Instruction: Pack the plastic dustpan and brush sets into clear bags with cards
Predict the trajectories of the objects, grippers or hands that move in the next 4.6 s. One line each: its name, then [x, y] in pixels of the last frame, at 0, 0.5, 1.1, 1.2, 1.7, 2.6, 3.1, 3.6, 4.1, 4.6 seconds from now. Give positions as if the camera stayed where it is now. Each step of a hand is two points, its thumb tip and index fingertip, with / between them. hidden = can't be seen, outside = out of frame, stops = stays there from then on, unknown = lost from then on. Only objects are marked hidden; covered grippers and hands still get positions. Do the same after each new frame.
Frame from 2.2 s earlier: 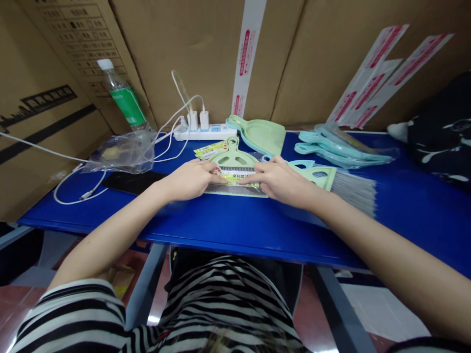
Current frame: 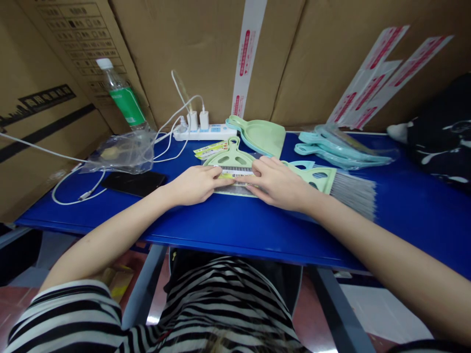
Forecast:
left hand: [214, 184]/[232, 182] [208, 179]/[224, 183] [192, 168]/[206, 181] [193, 168]/[202, 181] [205, 174]/[199, 179] [199, 181]/[200, 181] [205, 182]/[200, 185] [210, 182]/[202, 186] [210, 183]/[203, 187] [218, 187]/[211, 193]
right hand: [246, 184]/[233, 182] [256, 181]/[240, 187] [269, 179]/[257, 190] [269, 178]/[260, 190] [260, 181]/[267, 184] [266, 184]/[265, 178] [267, 179]/[264, 179] [258, 174]/[253, 172] [259, 165]/[252, 152] [254, 166]/[245, 155]

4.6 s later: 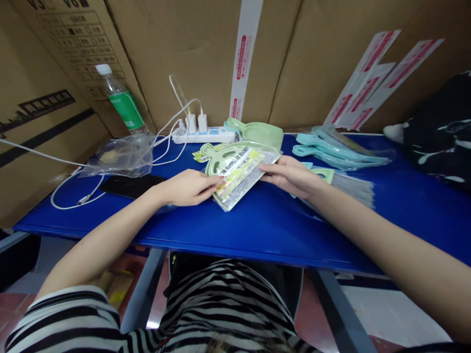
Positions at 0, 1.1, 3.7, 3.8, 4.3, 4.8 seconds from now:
bagged green dustpan and brush set with card: [237, 170] [267, 150] [325, 136] [324, 135] [323, 130] [323, 131]
left hand: [216, 189]/[210, 196] [217, 181]/[225, 173] [214, 186]/[217, 188] stops
right hand: [252, 168]/[244, 157] [285, 141]/[278, 129] [307, 155]/[307, 132] [309, 151]/[306, 134] [326, 137]/[312, 131] unknown

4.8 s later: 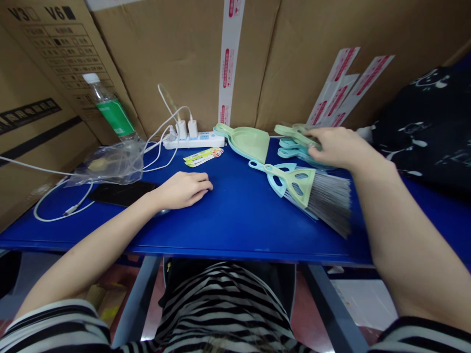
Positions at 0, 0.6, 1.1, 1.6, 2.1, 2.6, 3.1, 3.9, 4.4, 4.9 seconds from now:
green dustpan: [249, 142] [249, 142] [249, 142] [249, 142] [249, 142] [249, 142] [249, 142] [251, 142] [222, 163] [219, 179]
left hand: [206, 190]/[209, 193] [205, 190]/[209, 193] [205, 190]/[209, 192] [206, 190]/[209, 192] [206, 190]/[209, 192] [212, 190]/[217, 190] [239, 158]/[243, 156] [245, 148]/[245, 153] [214, 181]/[215, 186] [219, 198]/[218, 201]

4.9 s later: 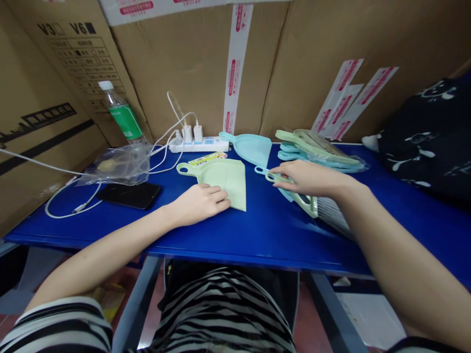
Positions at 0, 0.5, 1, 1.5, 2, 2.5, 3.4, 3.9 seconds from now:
green dustpan: [223, 182] [227, 185] [228, 186] [228, 187] [228, 188] [229, 189] [234, 190] [233, 192]
green brush with grey bristles: [313, 203] [298, 203] [279, 202] [275, 202] [275, 201] [275, 202] [255, 196] [244, 193]
left hand: [222, 201]/[221, 205] [228, 206]/[230, 208] [232, 211]/[237, 210] [231, 212]/[235, 209] [197, 177]/[208, 178] [189, 176]/[198, 178] [197, 178]/[206, 181] [198, 179]/[207, 182]
right hand: [272, 183]/[263, 178] [258, 184]/[249, 179] [243, 186]/[236, 178] [248, 190]/[242, 184] [262, 189]/[245, 187] [261, 197]/[255, 191] [240, 192]/[238, 193] [230, 191]/[226, 189]

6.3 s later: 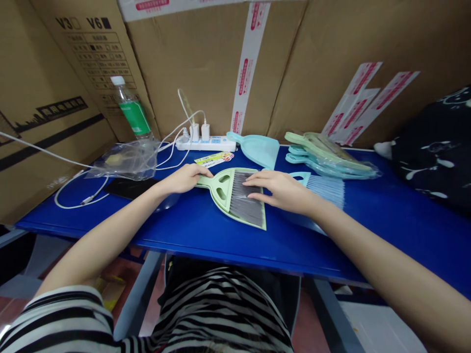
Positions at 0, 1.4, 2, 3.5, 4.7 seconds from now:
light blue brush: [309, 184] [309, 184] [309, 184] [314, 199] [315, 184]
left hand: [195, 178]/[212, 182] [212, 182]/[210, 188] stops
right hand: [246, 194]/[238, 189] [253, 192]/[245, 194] [260, 182]/[252, 182] [304, 199]/[287, 197] [262, 186]/[247, 186]

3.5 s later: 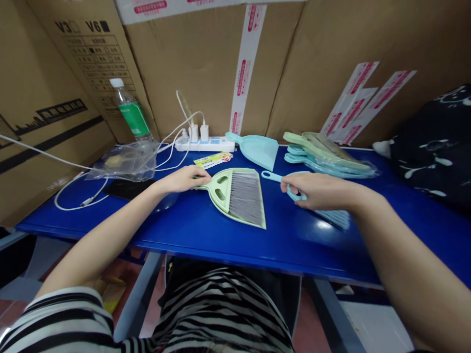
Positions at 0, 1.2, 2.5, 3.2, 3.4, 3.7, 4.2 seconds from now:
light blue brush: [313, 199] [313, 184] stops
left hand: [211, 182]/[210, 188] [210, 183]/[210, 189] [213, 186]/[211, 188] [212, 188]/[209, 188] [213, 189]/[210, 189] [210, 185]/[205, 189] [198, 171]/[204, 166]
right hand: [303, 199]/[286, 197] [261, 186]/[246, 186] [246, 192]/[251, 194] [255, 187]/[258, 193] [262, 181]/[264, 188] [261, 182]/[262, 186] [254, 186]/[254, 194]

